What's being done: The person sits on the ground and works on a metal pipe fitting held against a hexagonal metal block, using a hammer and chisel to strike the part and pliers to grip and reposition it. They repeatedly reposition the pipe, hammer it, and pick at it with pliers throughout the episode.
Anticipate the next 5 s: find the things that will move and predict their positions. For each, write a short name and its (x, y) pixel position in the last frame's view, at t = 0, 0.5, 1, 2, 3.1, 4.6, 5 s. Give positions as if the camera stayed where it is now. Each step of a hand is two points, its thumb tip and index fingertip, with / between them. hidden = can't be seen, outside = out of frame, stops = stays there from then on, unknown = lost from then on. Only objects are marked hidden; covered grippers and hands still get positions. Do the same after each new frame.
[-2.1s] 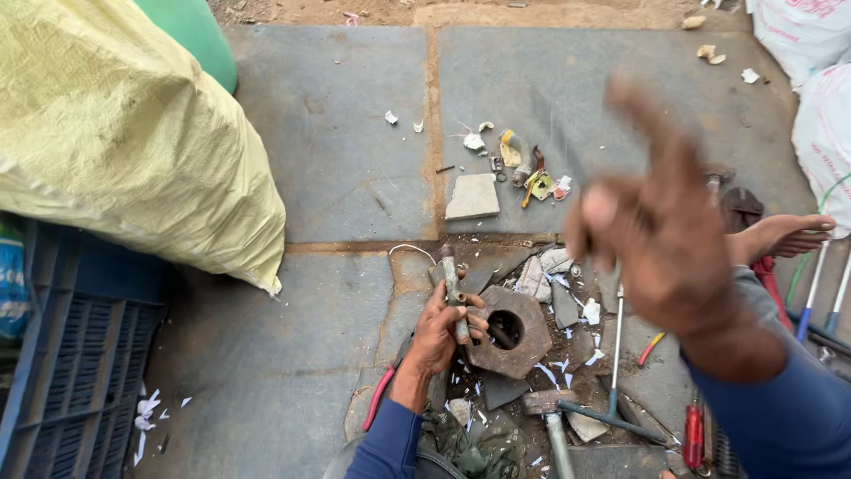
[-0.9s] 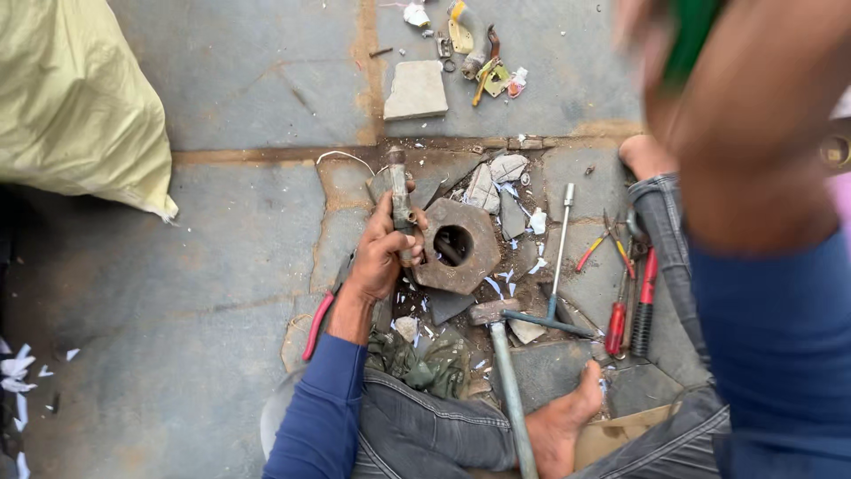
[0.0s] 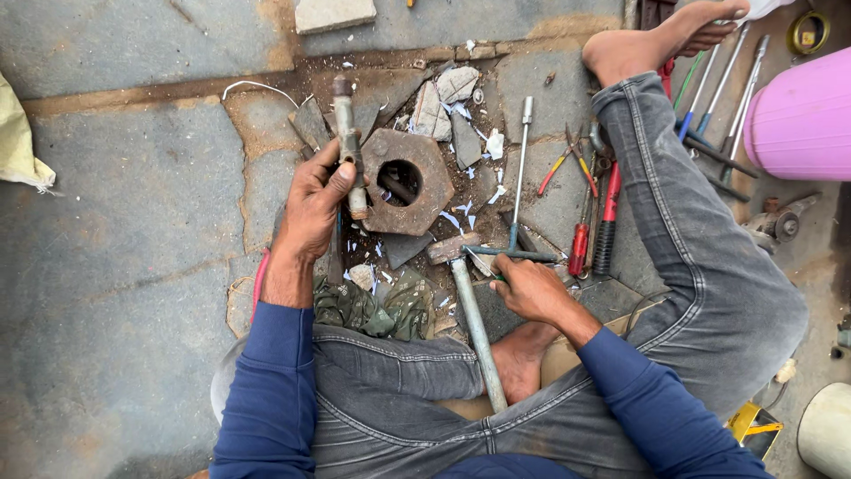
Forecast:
green-handled screwdriver: (495, 273) (484, 267) (479, 265) (481, 266) (480, 264) (513, 237) (514, 237)
left hand: (353, 165)/(363, 141) (337, 160)/(350, 129) (330, 155)/(340, 130) (336, 161)/(345, 127) (349, 165)/(346, 121) (338, 185)/(327, 158) (322, 190)/(316, 158)
right hand: (491, 284)/(499, 268) (481, 281)/(493, 269) (475, 282)/(488, 271) (469, 279)/(484, 271) (470, 281)/(484, 269) (502, 248)/(515, 237) (506, 247)/(517, 228)

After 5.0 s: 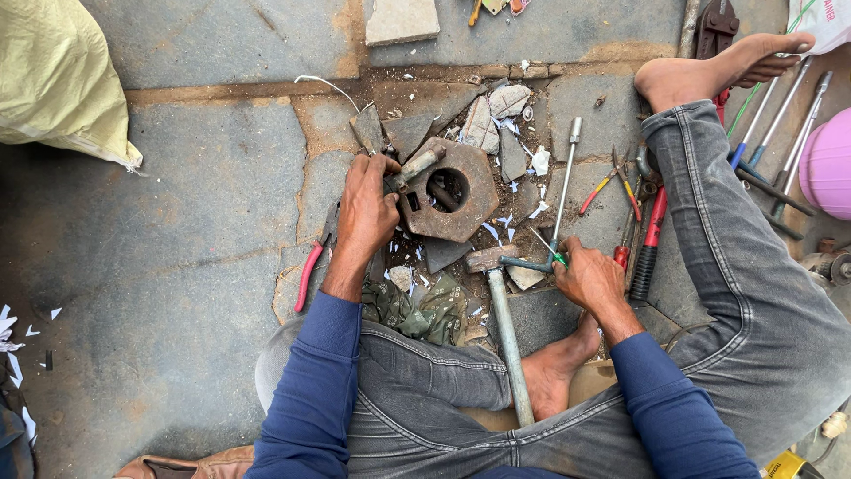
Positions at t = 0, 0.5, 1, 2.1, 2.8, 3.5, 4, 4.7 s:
grey metal pipe fitting: (414, 168) (413, 168) (414, 176) (712, 289) outside outside outside outside
green-handled screwdriver: (557, 257) (580, 234) (584, 176) stops
hammer with grey metal handle: (507, 330) (507, 330) (507, 330) (507, 330) (512, 330) (616, 280) (694, 213) (683, 223)
left hand: (395, 198)/(394, 170) (396, 202)/(388, 174) (406, 191)/(397, 170) (562, 355)/(535, 344) (618, 366)/(594, 370) (776, 306)/(731, 298) outside/(816, 235) (740, 362)/(717, 311)
right hand: (555, 264)/(567, 247) (582, 242)/(590, 230) (558, 238)/(566, 216) (678, 326)/(689, 294) outside outside outside outside

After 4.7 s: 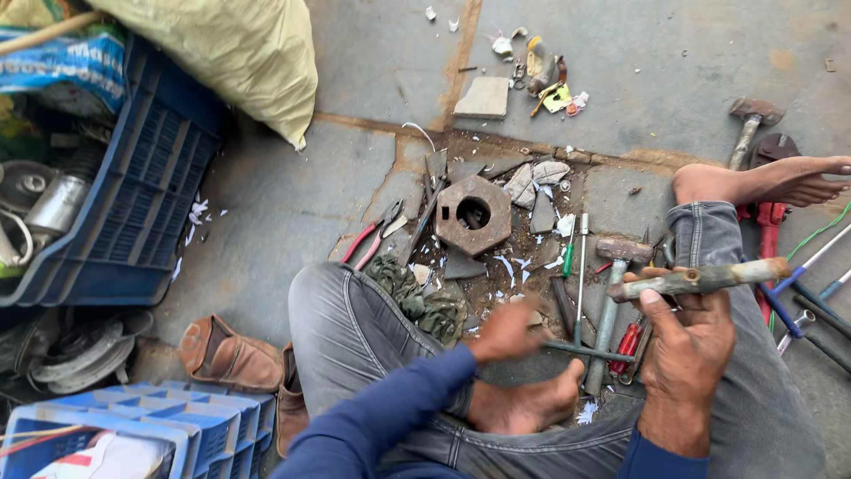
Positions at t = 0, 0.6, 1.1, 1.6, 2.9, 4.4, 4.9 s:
grey metal pipe fitting: (699, 279) (586, 235) (479, 248) (437, 235) (407, 142) (429, 162) (427, 159)
pliers with red and pink handles: (375, 236) (375, 216) (398, 225) (372, 200) (396, 188) (420, 206) (425, 211)
left hand: (545, 333)/(541, 297) (362, 213)/(358, 210) (388, 210)/(395, 222) (361, 184)/(359, 187) (371, 162)/(373, 160) (377, 196)/(390, 174) (380, 202)/(393, 177)
right hand: (642, 288)/(677, 265) (552, 258)/(572, 233) (470, 270)/(480, 251) (417, 250)/(428, 243) (398, 158)/(407, 142) (427, 175)/(439, 162) (425, 166)/(431, 167)

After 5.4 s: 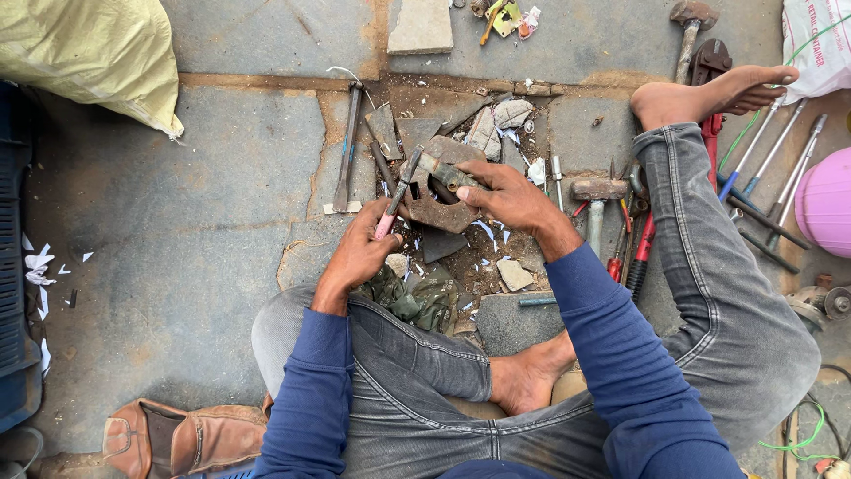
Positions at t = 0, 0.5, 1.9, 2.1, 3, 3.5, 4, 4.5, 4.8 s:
grey metal pipe fitting: (453, 177) (437, 161) (433, 171) (423, 168) (418, 180) (426, 200) (423, 190) (421, 183) (420, 178)
hammer with grey metal handle: (594, 237) (594, 237) (594, 237) (594, 237) (594, 237) (598, 255) (617, 229) (546, 230) (505, 188)
pliers with red and pink handles: (395, 204) (386, 201) (387, 215) (380, 212) (383, 238) (412, 259) (406, 252) (410, 245) (408, 239)
left hand: (400, 239)/(397, 208) (394, 235)/(380, 210) (396, 241)/(391, 224) (388, 234)/(384, 220) (401, 245)/(395, 243) (439, 273)/(425, 263) (433, 265)/(420, 254) (435, 260)/(409, 248) (425, 248)/(414, 243)
right hand: (461, 196)/(459, 168) (448, 174)/(452, 159) (456, 177)/(455, 165) (448, 171)/(447, 161) (598, 261)/(626, 253) (599, 269)/(613, 265) (619, 237)/(627, 235) (543, 265)/(545, 247) (508, 240)/(500, 210)

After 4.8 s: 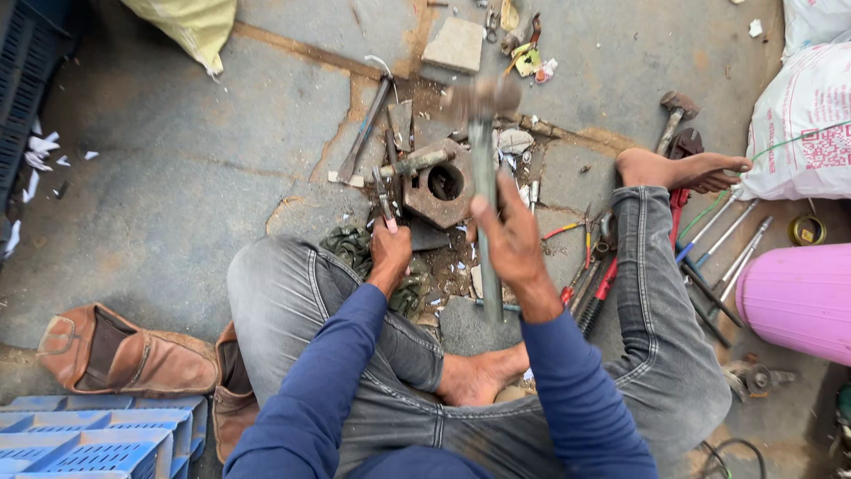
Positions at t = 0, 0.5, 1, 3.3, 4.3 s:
hammer with grey metal handle: (485, 193) (492, 188) (466, 211) (635, 147) (476, 199)
right hand: (476, 212)/(476, 189) (483, 183)/(473, 194) (458, 204)/(459, 213) (591, 172)/(577, 161) (461, 188)/(466, 191)

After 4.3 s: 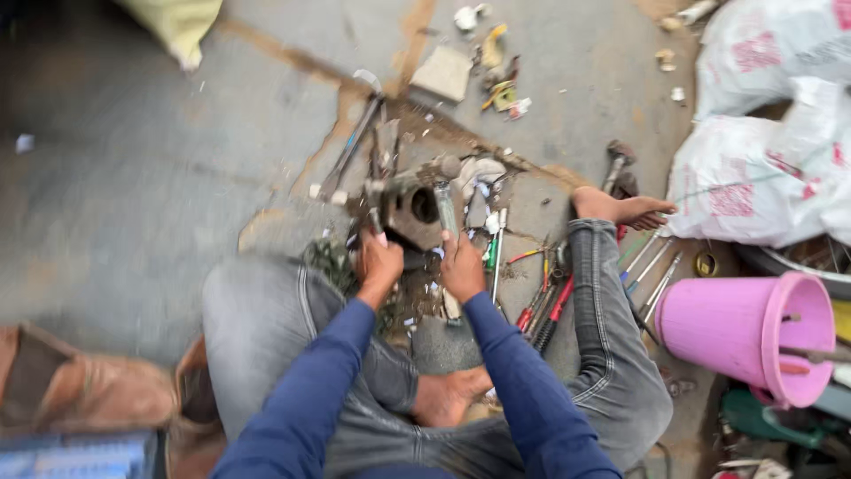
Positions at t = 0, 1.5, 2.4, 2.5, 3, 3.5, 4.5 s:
grey metal pipe fitting: (403, 182) (416, 183) (419, 166) (436, 163) (478, 167) (485, 182) (543, 255)
hammer with grey metal handle: (449, 229) (559, 230) (485, 300) (481, 310) (470, 316) (470, 318) (540, 322)
pliers with red and pink handles: (376, 229) (378, 225) (387, 225) (398, 226) (441, 230) (454, 247) (423, 264)
left hand: (391, 245)/(372, 232) (394, 243)/(373, 233) (406, 234)/(405, 231) (415, 237)/(418, 228) (439, 255)/(464, 237) (448, 265)/(479, 257) (425, 282)/(433, 273)
right hand: (447, 224)/(449, 225) (533, 264)/(546, 236) (484, 286)/(469, 303) (481, 291)/(471, 309) (456, 304)/(456, 319) (453, 329)/(474, 331) (533, 290)/(570, 256)

